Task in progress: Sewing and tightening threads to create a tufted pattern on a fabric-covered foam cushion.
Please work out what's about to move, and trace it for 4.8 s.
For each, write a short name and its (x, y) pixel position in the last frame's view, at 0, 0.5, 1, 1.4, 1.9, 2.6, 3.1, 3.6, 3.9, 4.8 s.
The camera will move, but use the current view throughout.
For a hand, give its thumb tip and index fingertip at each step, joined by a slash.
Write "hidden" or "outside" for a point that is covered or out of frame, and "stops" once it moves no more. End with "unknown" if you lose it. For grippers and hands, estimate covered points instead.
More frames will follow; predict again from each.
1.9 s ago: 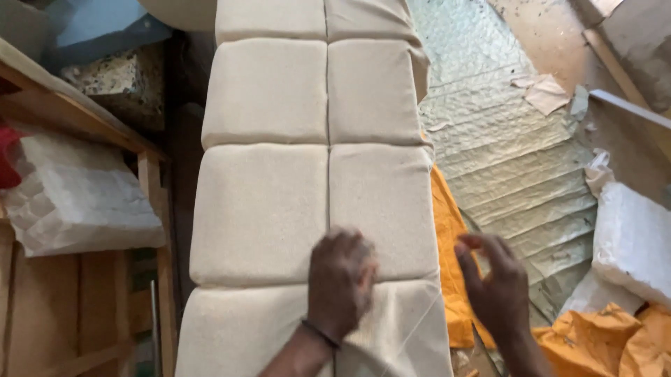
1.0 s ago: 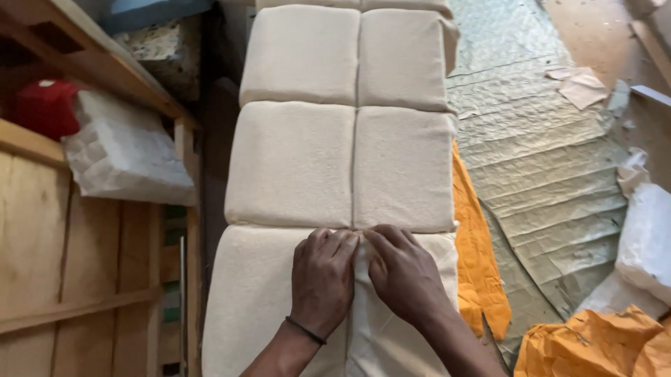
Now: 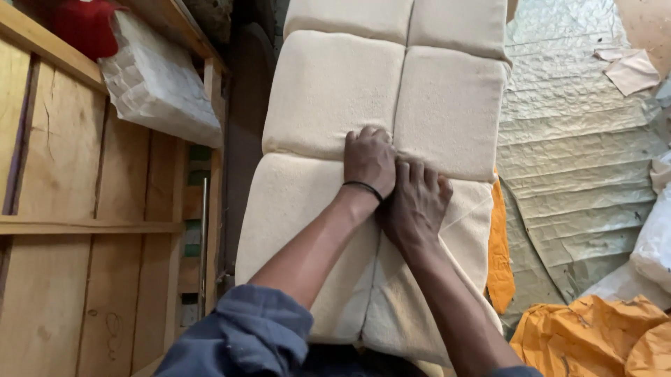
thin white thread: (453, 223) (453, 223) (453, 223) (448, 294) (444, 318) (385, 364) (397, 366) (394, 339) (405, 333) (411, 357)
left hand: (390, 157)/(390, 159) (367, 242)/(382, 216) (365, 324)/(363, 318) (361, 336)/(366, 331) (380, 352)/(372, 344) (383, 359)/(386, 356) (394, 357)/(379, 350) (365, 360)/(372, 344) (371, 357)/(392, 350) (405, 341)/(399, 340)
right hand: (385, 195)/(399, 173) (365, 327)/(388, 262) (466, 347)/(494, 346) (463, 346)/(487, 370) (461, 361)/(485, 355) (394, 325)/(387, 330) (394, 344)/(392, 337) (244, 313)/(239, 309) (269, 299)/(278, 306) (383, 317)/(381, 316)

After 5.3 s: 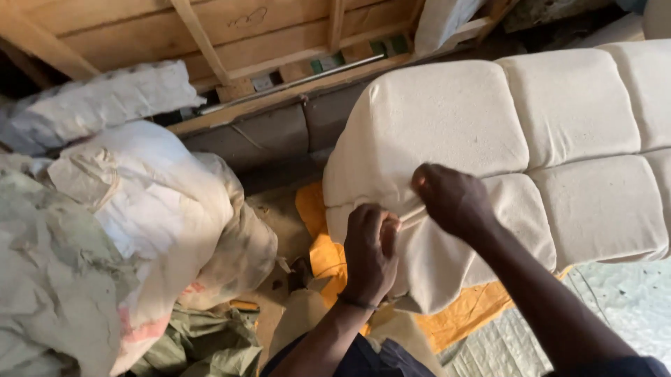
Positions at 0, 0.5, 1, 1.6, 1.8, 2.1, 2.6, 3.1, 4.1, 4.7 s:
thin white thread: (410, 215) (415, 194) (425, 185) (421, 187) (416, 192) (428, 186) (431, 189) (442, 178) (487, 179) (516, 176)
left hand: (396, 218)/(395, 224) (406, 201)/(390, 191) (429, 223)/(415, 193) (415, 111)/(410, 74) (409, 155)/(410, 131) (428, 202)/(423, 183) (443, 207)/(438, 207) (454, 220)/(449, 188) (489, 221)/(490, 174) (513, 219)/(509, 181)
right hand: (421, 188)/(419, 188) (433, 181)/(439, 176) (439, 187)/(440, 184) (434, 184)/(439, 191) (431, 182)/(442, 185) (441, 180)/(465, 180) (442, 181)/(461, 178) (444, 179)/(458, 180) (498, 171)/(519, 173) (522, 170)/(536, 176)

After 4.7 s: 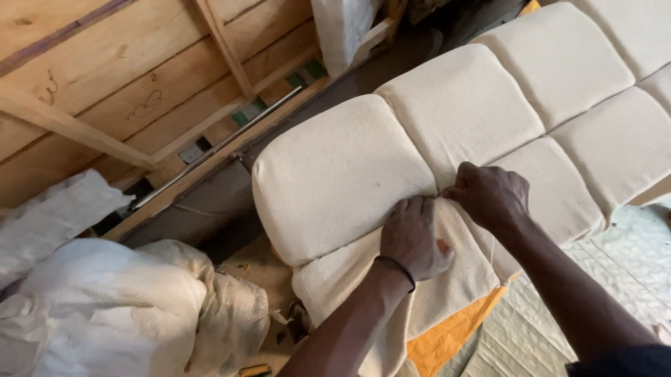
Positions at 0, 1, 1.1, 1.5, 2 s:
thin white thread: (439, 195) (457, 183) (456, 183) hidden hidden
left hand: (445, 247)/(432, 206) (483, 213)/(459, 203) (475, 200)/(452, 194) (486, 190)/(468, 201) (488, 198)/(456, 194)
right hand: (442, 189)/(460, 188) (468, 173)/(481, 177) (469, 175)/(482, 178) (508, 190)/(504, 168) (510, 177)/(508, 161)

